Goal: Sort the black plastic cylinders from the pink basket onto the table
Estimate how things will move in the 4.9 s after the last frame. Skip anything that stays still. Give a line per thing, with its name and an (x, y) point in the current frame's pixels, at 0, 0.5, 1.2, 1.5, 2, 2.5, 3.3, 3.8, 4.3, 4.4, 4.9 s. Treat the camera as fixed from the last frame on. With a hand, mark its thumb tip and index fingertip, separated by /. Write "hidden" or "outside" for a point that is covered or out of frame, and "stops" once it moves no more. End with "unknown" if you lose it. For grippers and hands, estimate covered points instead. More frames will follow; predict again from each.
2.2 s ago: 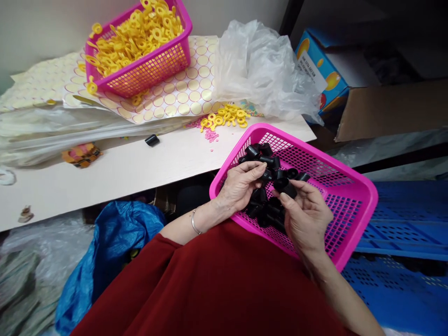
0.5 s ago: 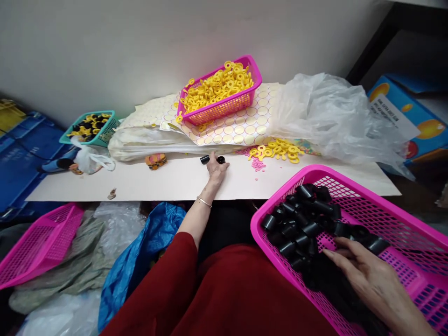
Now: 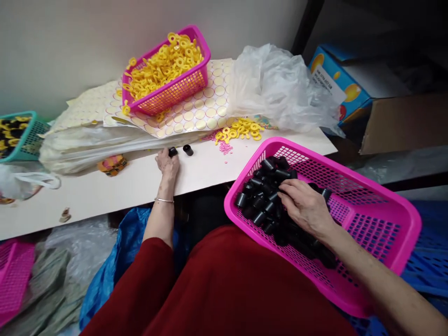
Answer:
black plastic cylinder: (172, 152) (189, 151) (197, 142) stops
left hand: (177, 158)/(175, 152) (189, 155)/(191, 151) unknown
right hand: (282, 193)/(277, 191) (270, 192)/(266, 187) (279, 190)/(282, 178) (288, 194)/(287, 185) (295, 222)/(295, 211) (300, 221)/(306, 208) (316, 213)/(321, 204) (303, 218)/(306, 209) (308, 213)/(311, 204) (307, 213)/(313, 205) (319, 212)/(322, 207)

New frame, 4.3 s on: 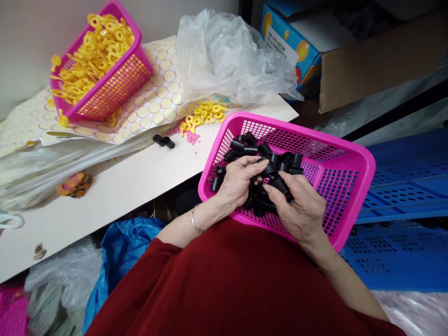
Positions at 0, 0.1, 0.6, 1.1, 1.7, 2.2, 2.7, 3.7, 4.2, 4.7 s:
black plastic cylinder: hidden hidden hidden hidden (233, 176) (230, 174) (226, 172) (157, 163) (145, 142) (152, 143)
left hand: (271, 161)/(263, 161) (272, 164)/(264, 163) (266, 165)/(265, 167) (250, 173)/(247, 169) (233, 140)/(245, 174) (253, 150)/(254, 166) (248, 178)/(246, 162) (182, 162)/(175, 159) (156, 139)/(156, 145) unknown
right hand: (268, 184)/(270, 175) (268, 184)/(272, 175) (280, 180)/(283, 175) (260, 170)/(265, 170) (253, 183)/(248, 174) (246, 185)/(243, 184) (246, 187)/(257, 148) (246, 176)/(252, 172) (277, 161)/(276, 162) (262, 168)/(261, 165)

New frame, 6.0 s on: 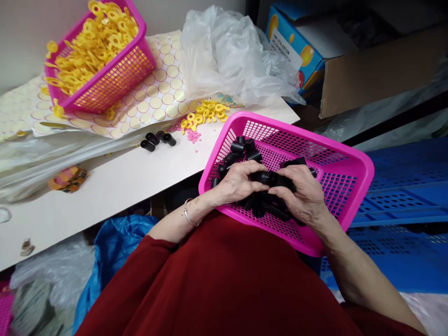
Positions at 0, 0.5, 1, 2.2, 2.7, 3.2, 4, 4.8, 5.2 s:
black plastic cylinder: (258, 177) (258, 181) (254, 182) (145, 145) stops
black plastic cylinder: hidden hidden hidden hidden hidden (229, 174) (228, 180) (134, 159) (135, 157)
left hand: (269, 187)/(269, 176) (269, 188)/(269, 177) (256, 191)/(255, 168) (159, 152)/(151, 145) (218, 187)/(220, 190) (233, 174)/(232, 167) (237, 177)/(233, 171) (152, 155)/(141, 154) (149, 156)/(134, 150)
right hand: (267, 185)/(271, 176) (262, 189)/(263, 179) (269, 176)/(250, 160) (243, 172)/(239, 164) (243, 187)/(240, 181) (246, 195)/(244, 184) (247, 191)/(241, 180) (257, 170)/(257, 168) (243, 148)/(244, 147)

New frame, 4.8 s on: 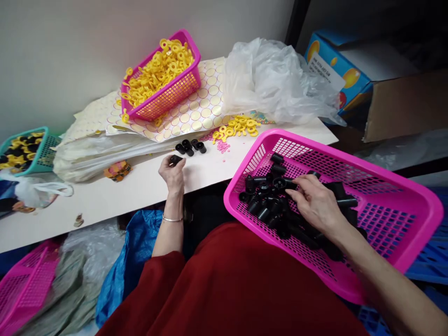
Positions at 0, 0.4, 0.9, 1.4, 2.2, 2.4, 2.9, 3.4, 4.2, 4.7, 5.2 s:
black plastic cylinder: (175, 161) (175, 158) (172, 157) (174, 155) (176, 151) stops
black plastic cylinder: hidden hidden hidden hidden (264, 181) (279, 200) (282, 200) (268, 191) (274, 193) (285, 198) (280, 196)
black plastic cylinder: hidden (276, 161) (275, 162) (296, 179) (300, 204) (304, 199) (307, 202) (308, 202) hidden hidden hidden
left hand: (188, 159)/(178, 157) (183, 159)/(172, 152) (171, 150)/(169, 153) unknown
right hand: (288, 188)/(288, 185) (273, 163)/(274, 162) (269, 164)/(270, 160) (295, 183)/(297, 172) (306, 202)/(298, 197) (312, 201)/(305, 195) (306, 206)/(305, 192) (302, 203)/(301, 195) (297, 189)/(295, 186) (296, 194)/(300, 194) (303, 202)/(304, 188)

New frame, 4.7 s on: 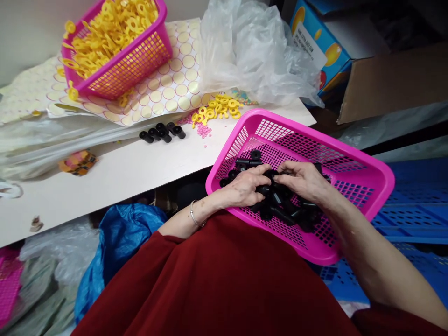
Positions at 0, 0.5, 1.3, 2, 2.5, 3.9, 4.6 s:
black plastic cylinder: (265, 181) (259, 180) (260, 182) (261, 184) (260, 184) (152, 149) (155, 144)
black plastic cylinder: (281, 175) (282, 179) (281, 182) (281, 184) (281, 185) hidden hidden
left hand: (261, 196)/(271, 191) (267, 191)/(271, 178) (264, 191)/(270, 182) (265, 194)/(268, 187) (264, 194)/(268, 184) (161, 143)/(153, 147) (245, 169)/(245, 171)
right hand: (274, 177)/(278, 176) (280, 184)/(282, 171) (279, 186)/(281, 174) (278, 187)/(281, 175) (279, 188)/(281, 175) (262, 172)/(268, 173) (261, 192)/(266, 180)

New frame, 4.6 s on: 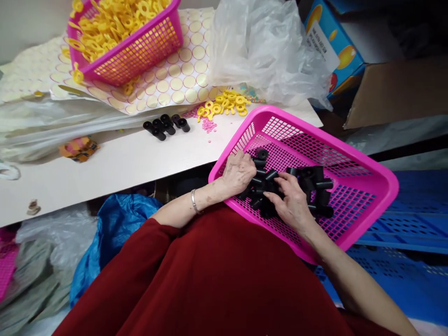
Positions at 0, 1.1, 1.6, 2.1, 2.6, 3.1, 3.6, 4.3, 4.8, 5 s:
black plastic cylinder: hidden (267, 182) (269, 179) (271, 181) (198, 161) (148, 147) (150, 134) stops
black plastic cylinder: hidden hidden hidden hidden hidden hidden (271, 155) (289, 186) (291, 191) (293, 193)
left hand: (249, 167)/(249, 169) (266, 186)/(263, 187) (262, 185)/(263, 185) (267, 185)/(279, 177) (277, 196)/(283, 185) (158, 145)/(147, 139) (180, 141)/(176, 133) (241, 170)/(247, 169) (250, 172)/(251, 175) (252, 172)/(253, 174)
right hand: (264, 190)/(270, 180) (274, 192)/(271, 178) (275, 191)/(271, 178) (272, 188)/(276, 170) (275, 188)/(269, 180) (265, 160)/(265, 152) (272, 157)/(266, 154) (281, 194)/(287, 183) (282, 197)/(289, 188) (283, 199)/(291, 189)

